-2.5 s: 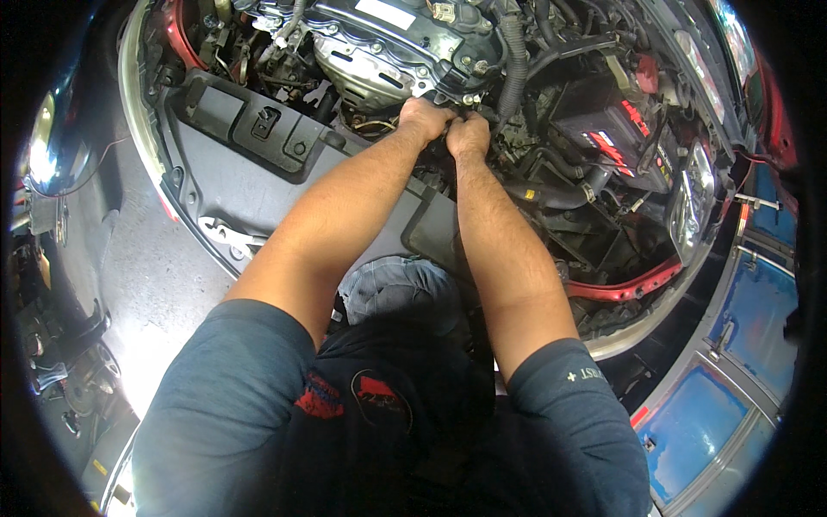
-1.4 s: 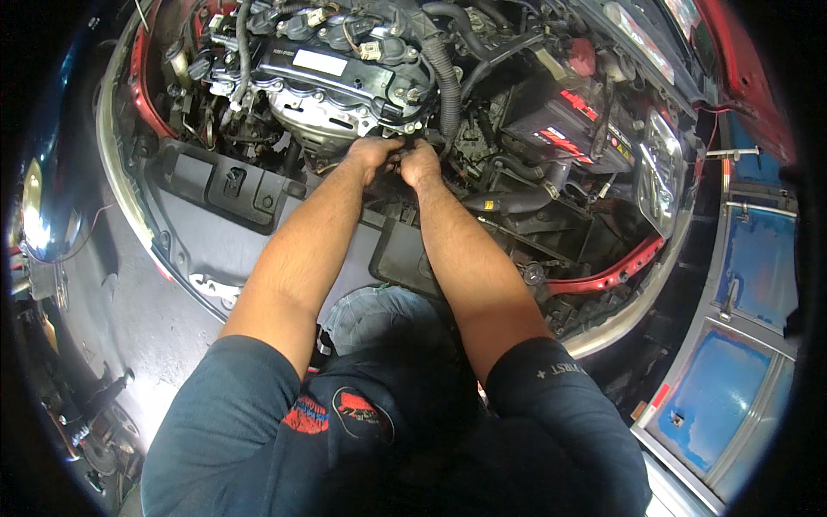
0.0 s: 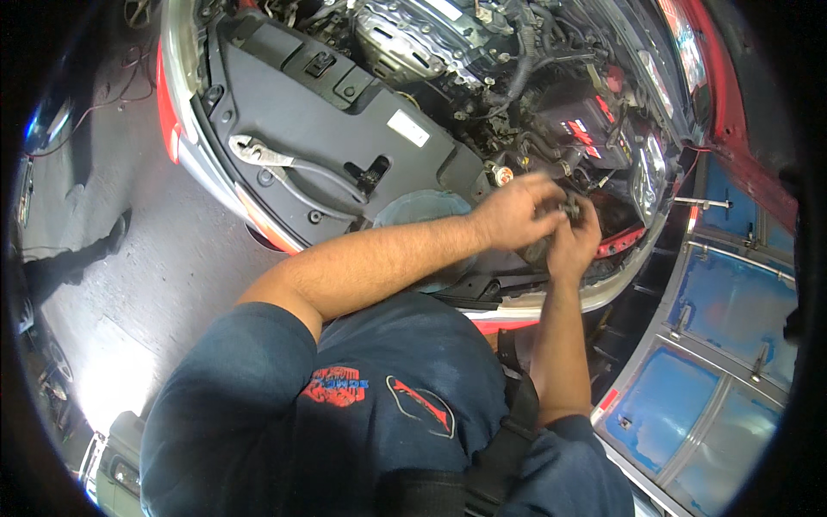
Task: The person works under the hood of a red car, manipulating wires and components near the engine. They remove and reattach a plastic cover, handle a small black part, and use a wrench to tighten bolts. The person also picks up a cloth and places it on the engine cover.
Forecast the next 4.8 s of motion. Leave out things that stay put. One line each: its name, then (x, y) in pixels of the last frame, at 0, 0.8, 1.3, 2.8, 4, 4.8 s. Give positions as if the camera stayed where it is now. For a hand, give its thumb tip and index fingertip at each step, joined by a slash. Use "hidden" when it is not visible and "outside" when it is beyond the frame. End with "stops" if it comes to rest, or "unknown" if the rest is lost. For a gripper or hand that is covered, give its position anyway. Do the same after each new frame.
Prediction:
dark metal bracket: (571, 211) (526, 263) (515, 305) (606, 199) (594, 196) (594, 195)
small silver bolt: hidden (490, 265) (484, 295) hidden hidden hidden
left hand: (558, 218)/(556, 200) (479, 268)/(477, 267) (481, 288)/(468, 296) (652, 165)/(645, 148) (639, 31)/(633, 17) (431, 96)/(434, 95)
right hand: (556, 209)/(563, 193) (508, 274)/(514, 260) (510, 311)/(507, 304) (612, 192)/(602, 195) (600, 189)/(592, 193) (606, 189)/(595, 189)

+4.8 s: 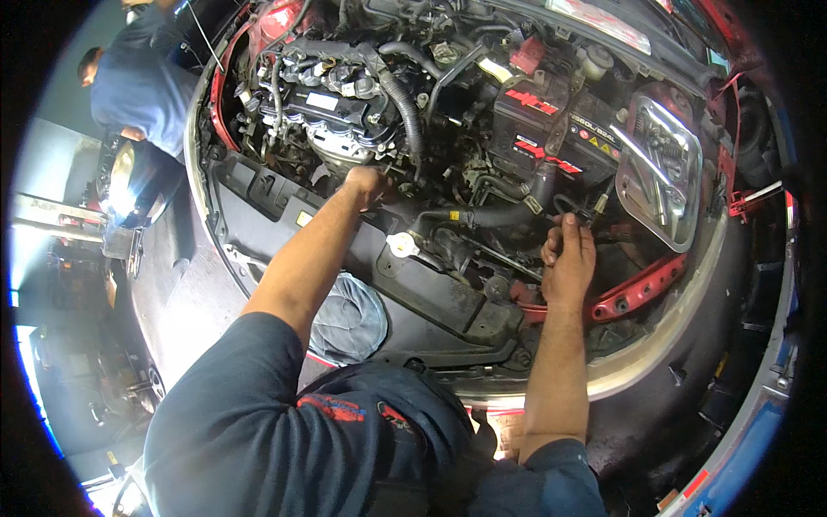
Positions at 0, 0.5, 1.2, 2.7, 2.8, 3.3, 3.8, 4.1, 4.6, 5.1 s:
dark metal bracket: (556, 230) (559, 227) (554, 225) (525, 221) (525, 223) (519, 223) stops
long silver bolt: (386, 172) (385, 163) hidden (528, 21) outside outside hidden hidden hidden hidden
chrome ratchet wrench: (645, 160) (645, 160) (645, 160) (645, 160) (645, 160) (645, 160) (645, 160) (652, 171) (646, 200) (634, 192)
left hand: (385, 176)/(388, 173) (375, 164)/(381, 163) (380, 157)/(384, 157) (518, 26)/(501, 23) outside outside (652, 119)/(651, 106) (651, 171)/(646, 155) (648, 203)/(650, 192) (652, 117)/(656, 118)
right hand: (571, 215)/(558, 220) (571, 212)/(557, 221) (564, 214)/(549, 220) (518, 217)/(512, 216) stops

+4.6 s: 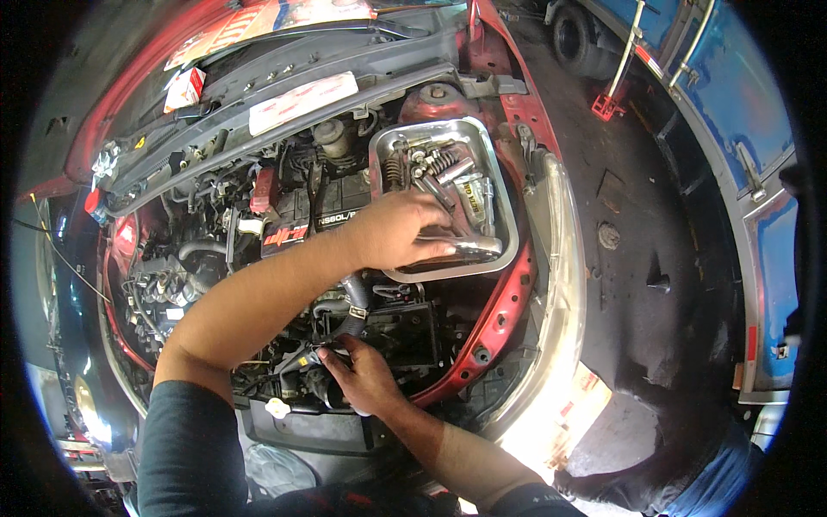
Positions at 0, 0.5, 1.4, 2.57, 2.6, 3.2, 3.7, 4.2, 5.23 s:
dark metal bracket: (331, 348) (331, 347) (331, 349) (329, 350) (329, 350) (330, 348) (330, 347) (331, 345) (349, 341)
chrome ratchet wrench: (437, 242) (417, 240) stops
left hand: (442, 241)/(444, 225) (410, 142)/(417, 138) (428, 152)/(433, 146) (403, 164)/(401, 140) (400, 169)/(399, 144) (413, 160)/(414, 157) (418, 160)/(416, 142) (397, 170)/(404, 147) (421, 161)/(415, 149)
right hand: (321, 351)/(328, 346) (321, 352)/(326, 347) (321, 353)/(331, 347) (318, 357)/(323, 354) (318, 355)/(324, 352) (321, 352)/(326, 348) (320, 351)/(326, 346) (321, 352)/(328, 348) (338, 346)/(347, 350)

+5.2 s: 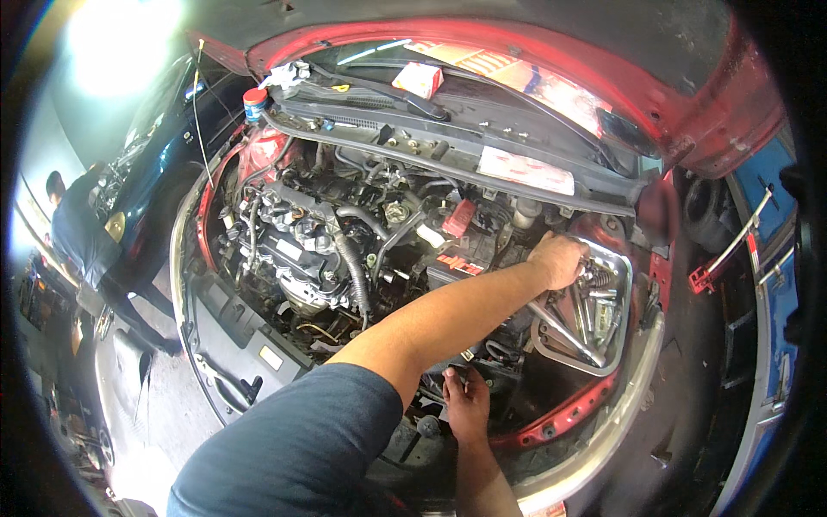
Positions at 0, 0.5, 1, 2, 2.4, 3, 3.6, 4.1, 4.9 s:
dark metal bracket: (457, 371) (465, 366) (420, 416) hidden hidden hidden hidden outside hidden
left hand: (581, 270)/(579, 257) (291, 289)/(289, 283) (258, 346)/(251, 334) (263, 341)/(256, 328) (267, 342)/(259, 327) stops
right hand: (447, 370)/(450, 377) (464, 368)/(460, 370) (416, 409)/(409, 395) unknown

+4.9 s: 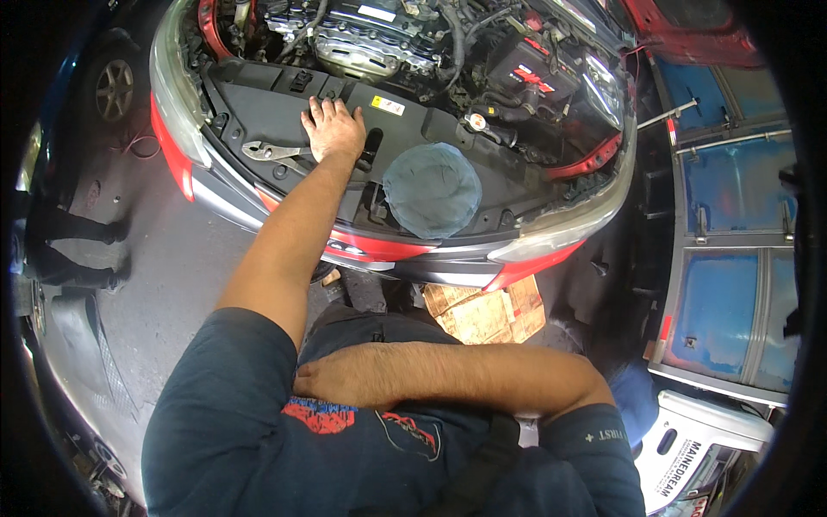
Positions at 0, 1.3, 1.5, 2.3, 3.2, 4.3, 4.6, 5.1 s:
dark metal bracket: hidden (470, 197) (490, 143) (471, 145) (466, 143) stops
left hand: (356, 109)/(333, 98) (342, 85)/(322, 85) (302, 83)/(289, 71) (267, 75)/(255, 87) (267, 73)/(252, 83) stops
right hand: (352, 407)/(304, 393) (470, 203)/(468, 201) (491, 146)/(494, 142) (474, 147)/(478, 143) (474, 146)/(474, 140) stops

